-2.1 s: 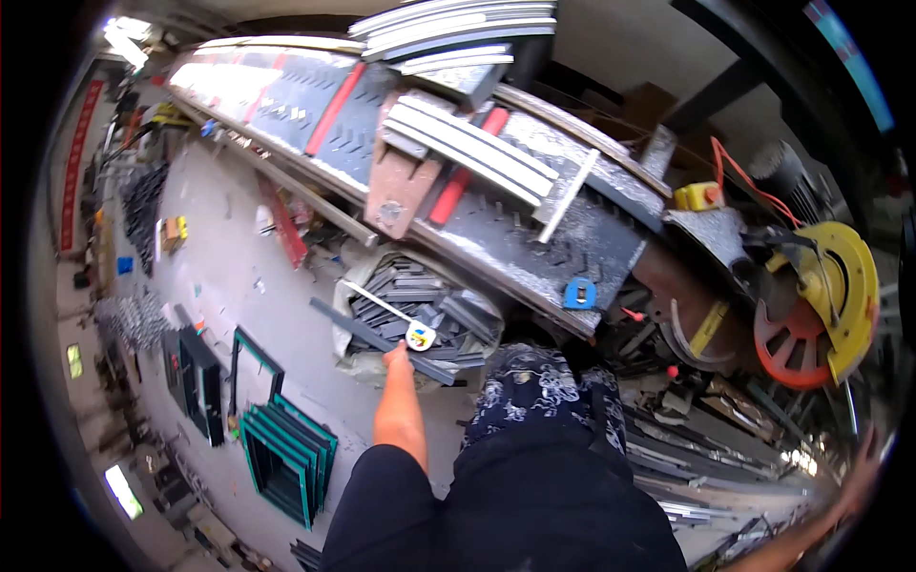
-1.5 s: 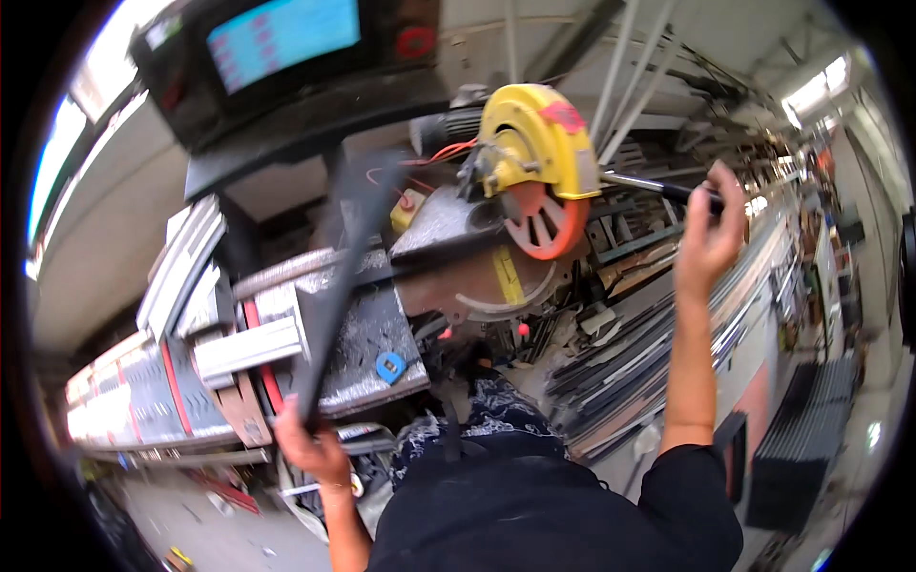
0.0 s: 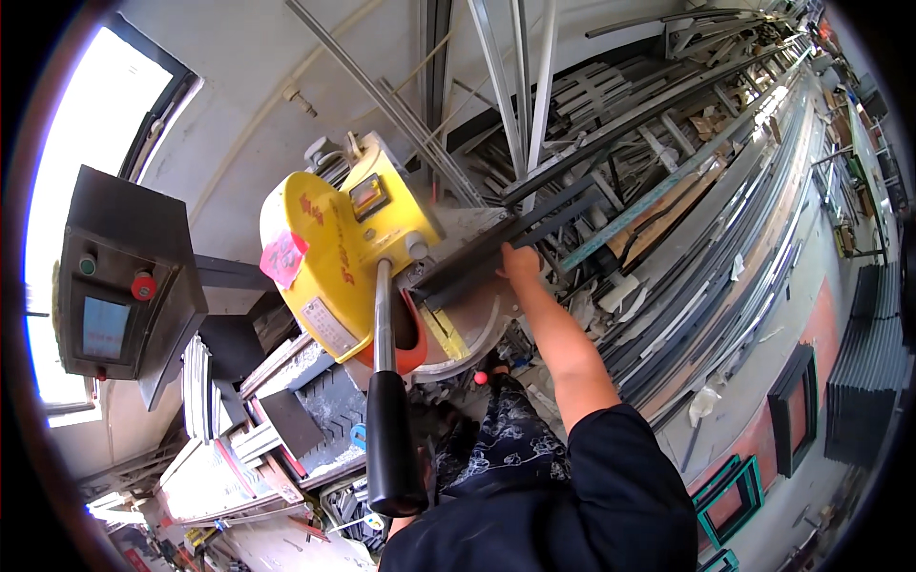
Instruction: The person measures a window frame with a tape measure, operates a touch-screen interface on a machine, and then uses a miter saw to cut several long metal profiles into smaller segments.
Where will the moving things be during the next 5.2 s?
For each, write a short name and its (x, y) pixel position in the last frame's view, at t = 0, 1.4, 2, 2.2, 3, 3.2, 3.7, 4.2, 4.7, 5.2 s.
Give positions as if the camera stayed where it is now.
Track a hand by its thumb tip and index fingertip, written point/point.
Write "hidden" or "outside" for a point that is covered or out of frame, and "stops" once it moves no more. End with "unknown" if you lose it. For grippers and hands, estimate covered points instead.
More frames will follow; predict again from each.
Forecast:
yellow miter saw head with handle: (332, 257) (332, 257) (332, 257) (332, 257) (332, 257) (332, 257) (318, 263) (433, 283) (426, 286) (422, 284)
short dark gray metal profile: (512, 252) (512, 248) (408, 463) (372, 520) (334, 545) stops
short dark gray metal profile: (336, 365) (336, 365) (336, 365) (336, 365) (336, 365) (336, 365) (348, 342) (352, 342) (359, 334) (352, 334)
left hand: (425, 463)/(422, 452) (420, 471)/(417, 460) (435, 483)/(415, 469) (415, 544)/(401, 547) (346, 521)/(336, 526) (322, 468)/(306, 464) (344, 358)/(331, 354) (344, 358)/(336, 353) (340, 359)/(333, 355) (336, 361)/(328, 355)
right hand: (501, 242)/(502, 260) (504, 241)/(505, 252) (431, 450)/(437, 454) (408, 485)/(416, 485) (376, 474)/(376, 466) (311, 463)/(297, 456) (386, 401)/(428, 384) (527, 431)/(547, 418) (526, 421)/(539, 418) (519, 415)/(531, 409)

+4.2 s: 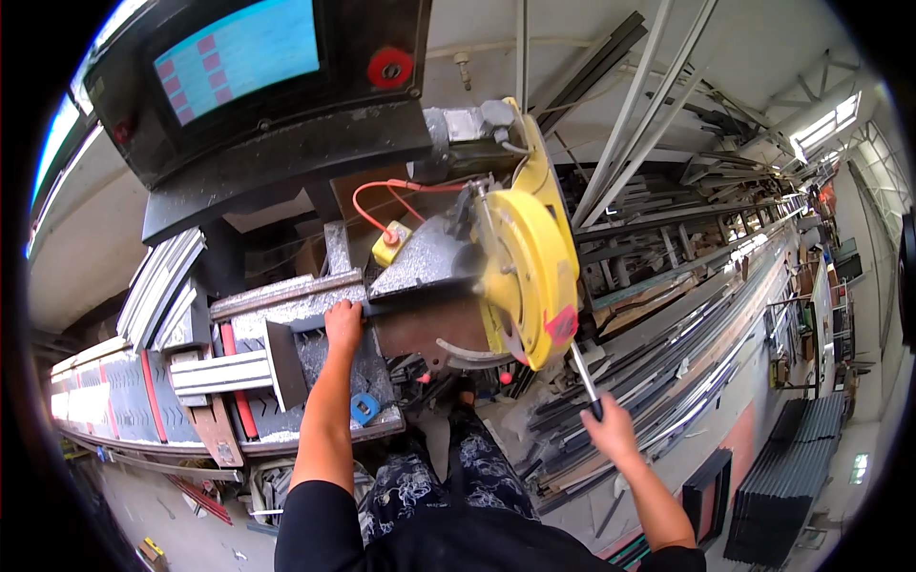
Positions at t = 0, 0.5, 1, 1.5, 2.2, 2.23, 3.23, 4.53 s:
yellow miter saw head with handle: (527, 272) (508, 274) (500, 272) (526, 259) (561, 190) stops
short dark gray metal profile: (389, 305) (400, 299) (391, 298) (392, 302) (372, 475) (356, 493) (260, 520) (260, 520)
short dark gray metal profile: hidden hidden hidden hidden hidden hidden (402, 324) (392, 305)
left hand: (362, 321)/(356, 312) (356, 319)/(351, 313) (349, 321)/(344, 311) (349, 320)/(344, 313) (377, 529)/(362, 519) (372, 537)/(355, 530) (310, 491)/(294, 487) (365, 321)/(362, 311)
right hand: (583, 413)/(598, 405) (567, 413)/(577, 412) (549, 412)/(559, 408) (583, 410)/(597, 403) (598, 258)/(600, 254) (596, 263)/(599, 259) (401, 329)/(399, 322) (443, 292)/(443, 294)

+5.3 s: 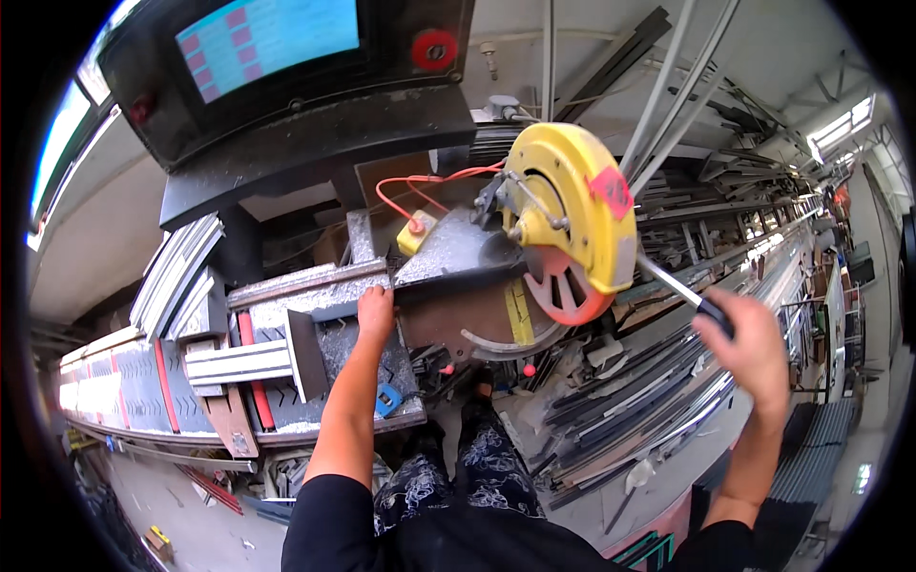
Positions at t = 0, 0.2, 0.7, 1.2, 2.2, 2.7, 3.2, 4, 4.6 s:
yellow miter saw head with handle: (570, 203) (563, 246) (553, 263) (557, 266) (525, 258) (538, 271) (541, 274) (567, 191) (552, 183)
short dark gray metal profile: (422, 290) (422, 293) (417, 297) (425, 291) (414, 289) (416, 291) (418, 293) (418, 334) (441, 425)
left hand: (395, 310)/(390, 297) (392, 311)/(387, 300) (392, 305)/(392, 302) (396, 303)/(394, 297) (387, 309)/(382, 297) (388, 306)/(388, 299) (395, 310)/(390, 301) (402, 350)/(398, 340) (377, 474)/(361, 460)
right hand: (697, 324)/(712, 296) (642, 397)/(663, 371) (601, 405)/(611, 404) (594, 406)/(611, 413) (575, 403)/(584, 405) (573, 403)/(584, 404) (570, 400)/(580, 400) (697, 274)/(716, 267) (695, 247)/(711, 238)

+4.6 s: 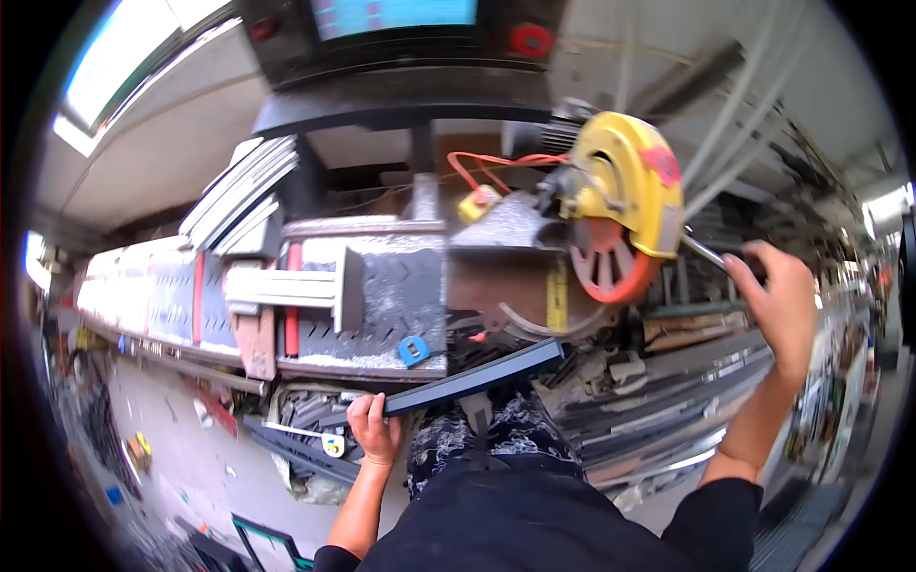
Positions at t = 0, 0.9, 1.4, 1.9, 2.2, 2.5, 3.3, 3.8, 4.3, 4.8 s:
yellow miter saw head with handle: (624, 186) (633, 191) (638, 193) (623, 181) (602, 176) stops
short dark gray metal profile: (465, 383) (313, 451) (295, 442) (295, 442) (295, 442) (295, 442) hidden hidden hidden hidden
left hand: (390, 413)/(381, 394) (331, 459)/(325, 470) (328, 403)/(319, 390) (447, 419)/(448, 410) (474, 480)/(473, 472) (532, 486)/(531, 477) (667, 344)/(674, 331) (667, 320)/(685, 304) stops

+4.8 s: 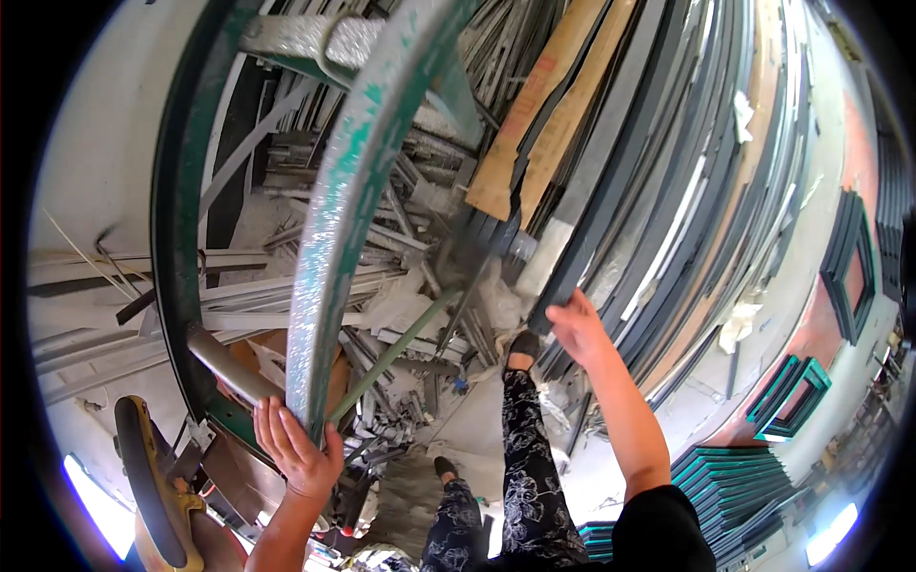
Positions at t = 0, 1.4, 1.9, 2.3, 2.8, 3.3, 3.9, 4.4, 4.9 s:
long dark gray metal profile: (618, 164) (566, 455) (589, 474) (603, 510) outside outside (525, 543) (428, 511) (365, 497)
left hand: (319, 427)/(281, 407) outside/(385, 567) (423, 565)/(405, 550) (401, 571)/(383, 556) outside/(381, 562) outside/(393, 571) (366, 569)/(357, 562) (392, 550)/(384, 544) (351, 543)/(350, 541)
right hand: (549, 298)/(548, 274) (553, 475)/(510, 461) (420, 553)/(420, 552) (584, 467)/(567, 472) outside outside (511, 307)/(474, 355) (449, 436)/(447, 442) (370, 380)/(389, 386)

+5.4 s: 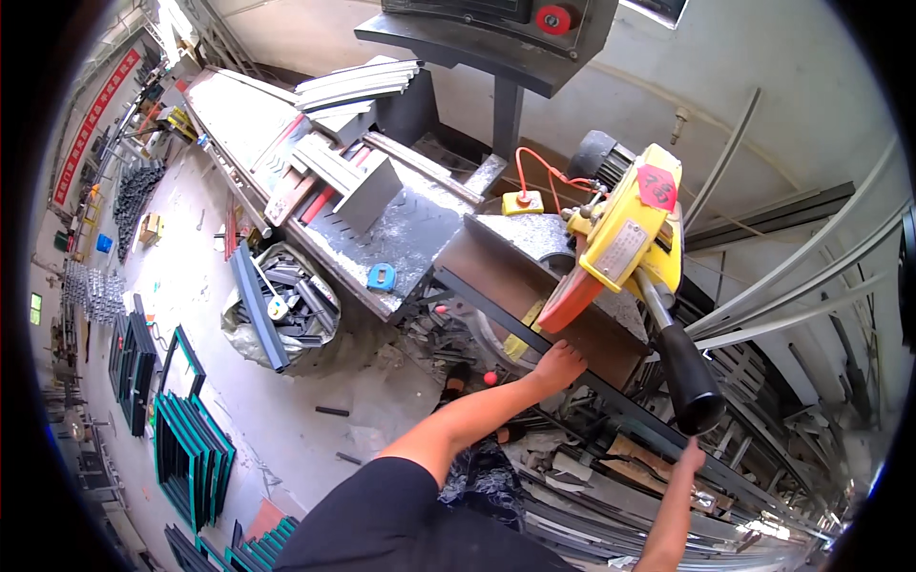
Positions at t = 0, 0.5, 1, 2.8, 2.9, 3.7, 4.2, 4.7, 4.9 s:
yellow miter saw head with handle: (633, 229) (633, 229) (633, 229) (633, 229) (633, 229) (633, 229) (633, 229) (587, 251) (540, 261)
long dark gray metal profile: (666, 433) (653, 418) (641, 409) (686, 411) (687, 411) (678, 394) stops
left hand: (575, 370)/(576, 368) (493, 319)/(475, 304) (489, 308)/(475, 294) (551, 307)/(542, 287) (551, 307)/(542, 287) (550, 298)/(536, 283) (512, 472)/(536, 410) (540, 498)/(596, 450) (505, 455)/(502, 434)
right hand: (691, 436)/(696, 441) (625, 411)/(634, 395) (621, 413)/(628, 401) (652, 398)/(661, 392) (652, 399)/(661, 393) (605, 331)/(594, 335) (604, 331)/(592, 335) (605, 326)/(598, 328) (604, 324)/(595, 329)

